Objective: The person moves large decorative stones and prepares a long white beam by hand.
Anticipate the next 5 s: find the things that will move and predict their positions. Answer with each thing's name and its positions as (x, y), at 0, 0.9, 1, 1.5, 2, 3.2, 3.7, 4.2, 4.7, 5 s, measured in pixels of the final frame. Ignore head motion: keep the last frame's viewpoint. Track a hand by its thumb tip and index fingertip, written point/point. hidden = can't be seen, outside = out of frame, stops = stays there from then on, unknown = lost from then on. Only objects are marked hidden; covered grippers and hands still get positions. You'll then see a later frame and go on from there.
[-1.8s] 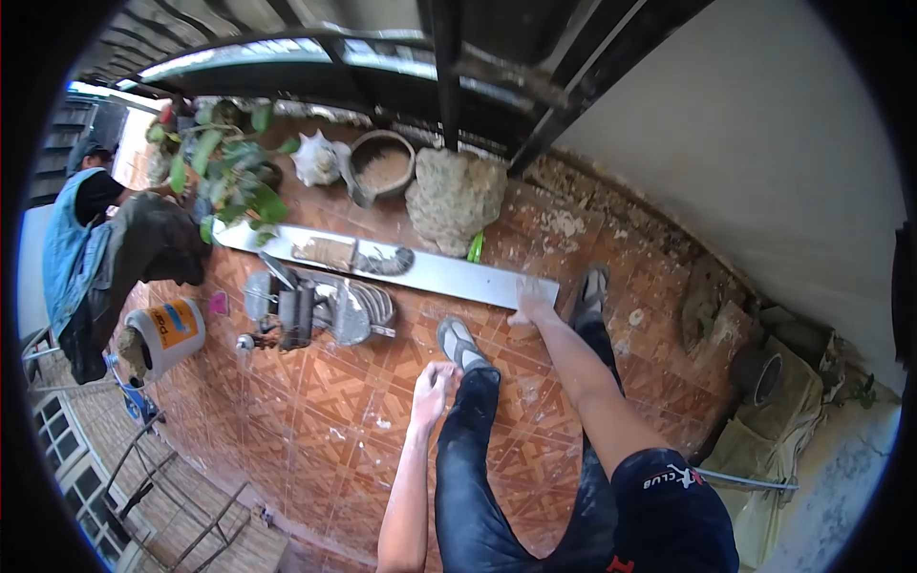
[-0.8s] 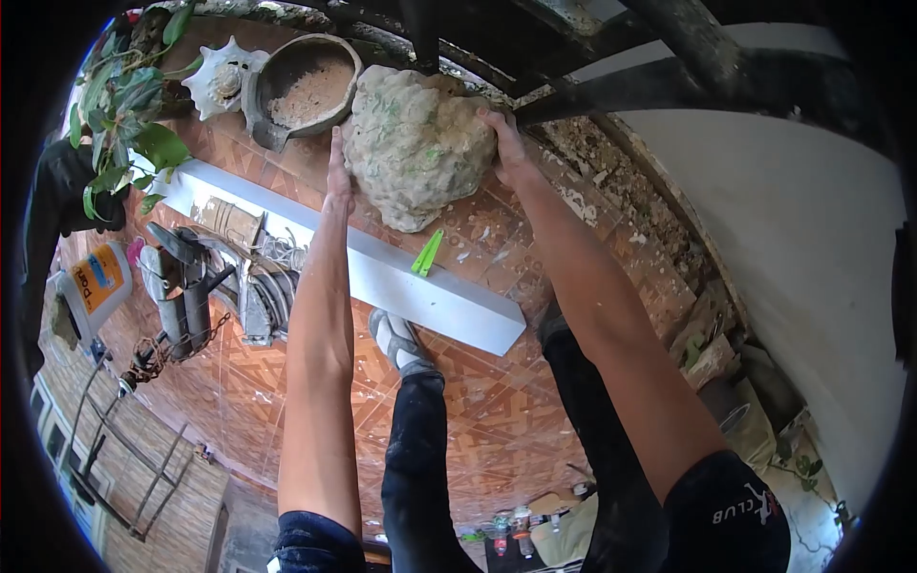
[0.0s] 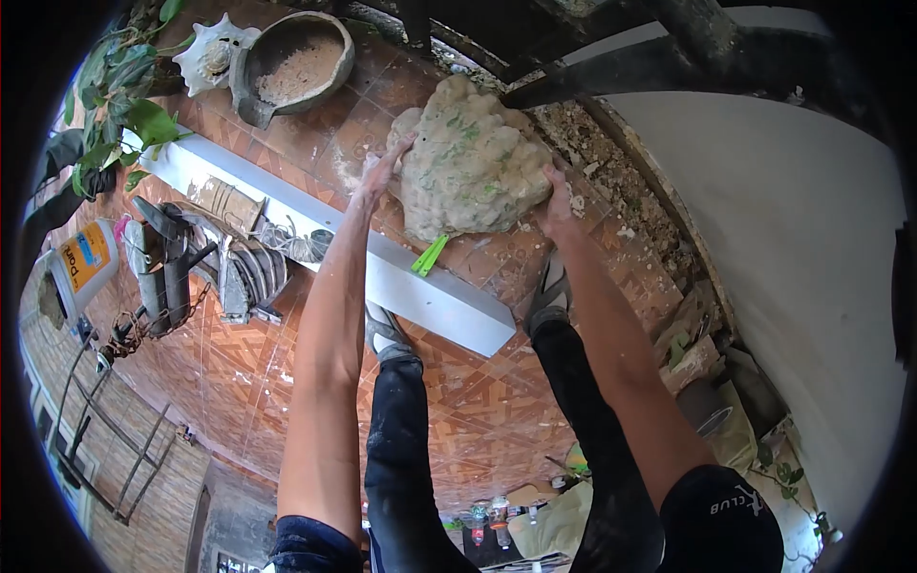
large white coral stone: (470, 162) (452, 175) (447, 183) outside hidden hidden hidden hidden hidden hidden
left hand: (405, 137)/(398, 145) (388, 153)/(399, 144) (373, 164)/(386, 151) (265, 535)/(300, 465) unknown
right hand: (549, 166)/(532, 157) (536, 163)/(531, 157) (536, 178)/(537, 165) (669, 521)/(604, 452) unknown

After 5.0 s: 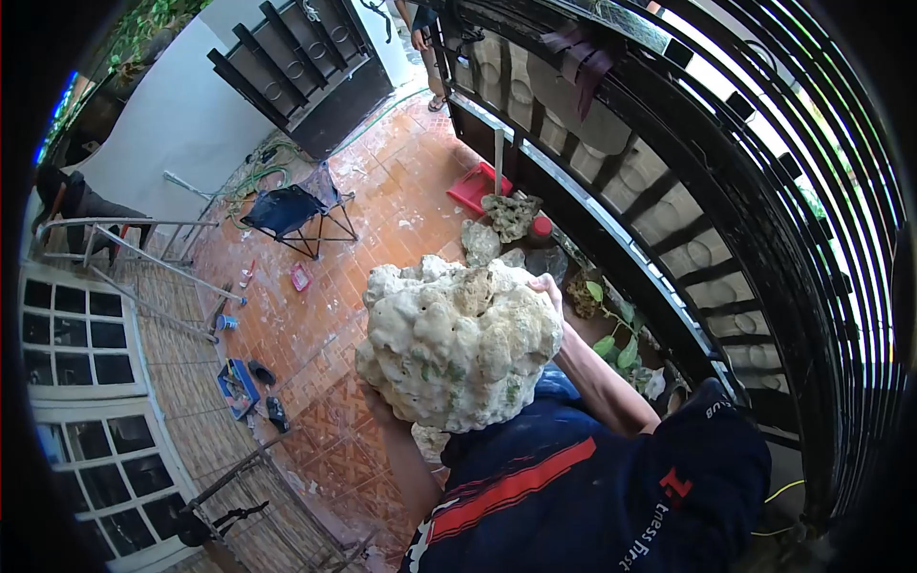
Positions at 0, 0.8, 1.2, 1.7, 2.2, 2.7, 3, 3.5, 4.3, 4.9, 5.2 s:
large white coral stone: (458, 344) (386, 267) (432, 304) (484, 332) (502, 333) (502, 332) (502, 334) (501, 334) (516, 332) (527, 330) (527, 330)
left hand: (356, 380)/(376, 346) (329, 200)/(363, 218) (425, 234)/(438, 256) (501, 290)/(500, 304) (517, 298)/(516, 309) (514, 295)/(511, 306) (511, 297)/(509, 307) (517, 300)/(512, 307) (526, 319)/(517, 304) (527, 318)/(522, 308) (524, 338)/(523, 327)
right hand: (535, 278)/(504, 271) (451, 296)/(447, 273) (476, 357)/(480, 333) (504, 370)/(507, 357) (526, 364)/(526, 354) (529, 360)/(528, 349) (530, 361)/(527, 350) (513, 370)/(513, 361) (525, 363)/(526, 351) (516, 358)/(513, 352) (489, 383)/(486, 373)

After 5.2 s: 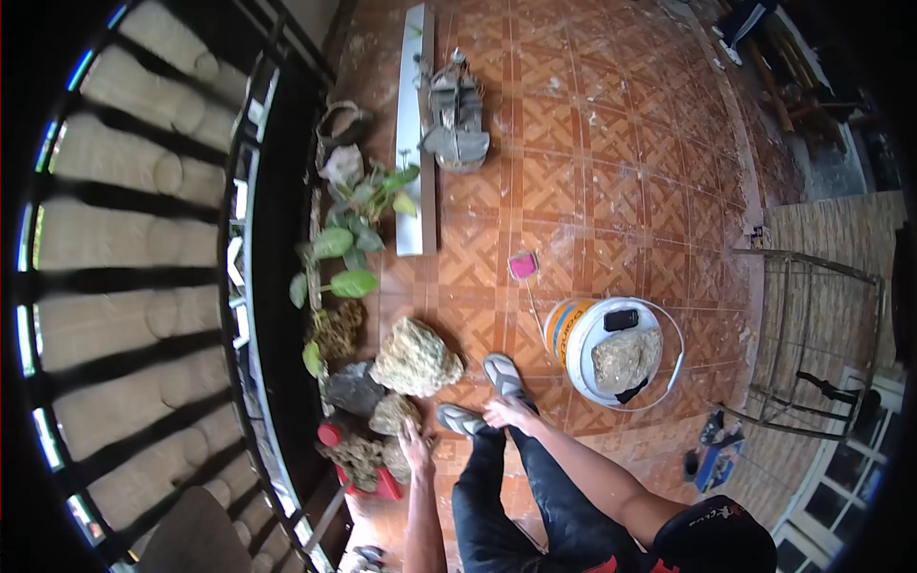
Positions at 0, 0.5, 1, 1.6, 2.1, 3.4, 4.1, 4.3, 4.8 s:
round stone pot with sand: (341, 126) (341, 126) (341, 126) (341, 126) (342, 127) (364, 115) (418, 237) (409, 273) (376, 288)
left hand: (410, 422)/(404, 421) (444, 420)/(423, 406) (391, 353)/(396, 357) (368, 191)/(383, 200) (367, 227)/(383, 234) (360, 257)/(379, 262) (394, 262)/(394, 272) (395, 298)/(392, 305) (364, 315)/(361, 317)
right hand: (490, 402)/(485, 409) (611, 415)/(601, 422) (632, 326)/(615, 333) (427, 138)/(423, 146) (346, 117)/(356, 128) (370, 110)/(373, 109) (445, 215)/(452, 205) (427, 253)/(429, 249) (392, 279)/(391, 274)

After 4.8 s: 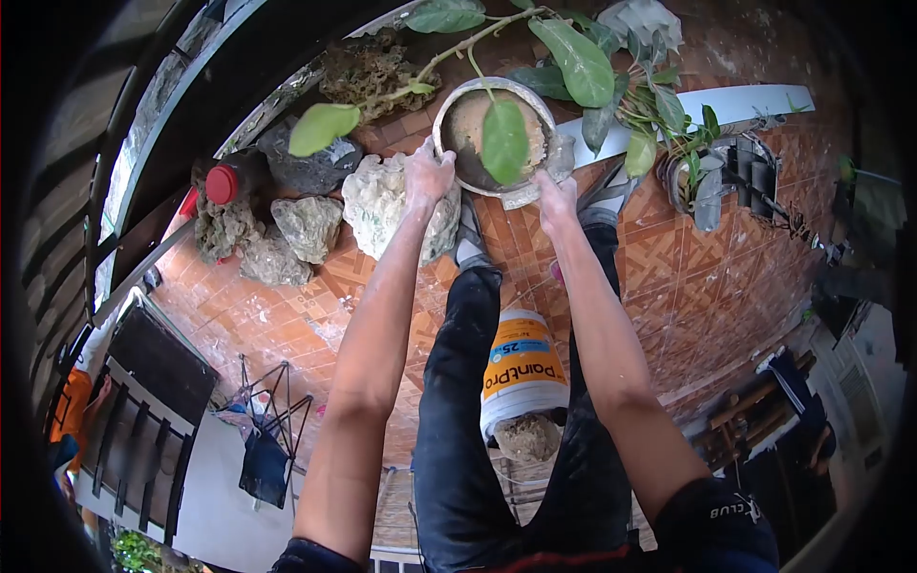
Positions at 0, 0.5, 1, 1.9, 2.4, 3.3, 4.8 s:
round stone pot with sand: (496, 138) (478, 126) (475, 124) stops
left hand: (452, 153)/(439, 141) (442, 149)/(430, 146) (440, 148)/(422, 151) (581, 198)/(578, 196) (723, 151)/(710, 155) (699, 21)/(694, 27) unknown
right hand: (533, 175)/(537, 164) (517, 141)/(515, 140) (509, 143)/(505, 144) (710, 40)/(704, 50) (647, 22)/(677, 21) (671, 25)/(676, 29) unknown

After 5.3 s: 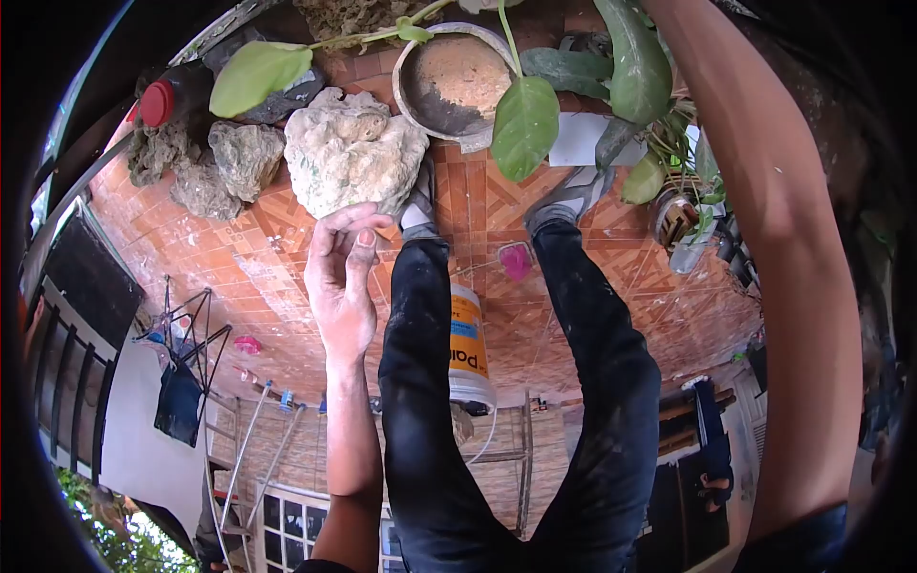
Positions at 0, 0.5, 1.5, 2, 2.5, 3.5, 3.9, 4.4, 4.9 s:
small gray stone: hidden (685, 32) (685, 32) (685, 32) (671, 28) (599, 2) (599, 2) hidden hidden

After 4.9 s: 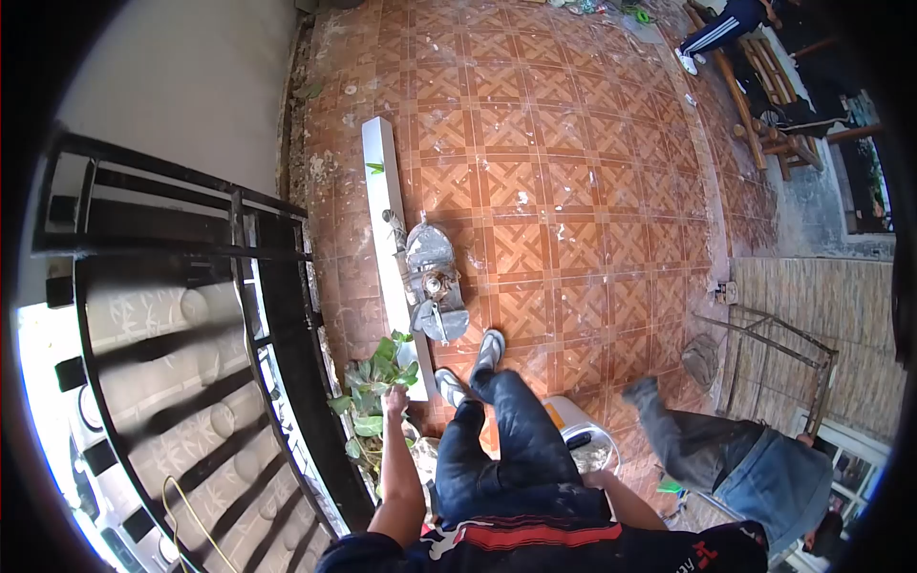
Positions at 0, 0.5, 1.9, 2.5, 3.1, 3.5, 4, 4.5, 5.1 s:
left hand: (398, 384)/(402, 384) (466, 374)/(471, 372) (621, 149)/(613, 155) (518, 39)/(519, 52) (471, 94)/(476, 98) (412, 116)/(415, 118) (381, 158)/(388, 162) (372, 184)/(395, 191) (370, 190)/(384, 197)
right hand: (575, 482)/(568, 481) (656, 372)/(647, 372) (702, 118)/(699, 122) outside outside/(398, 2) (340, 39)/(337, 40) (353, 162)/(336, 180) (379, 188)/(369, 199) (377, 184)/(360, 199)

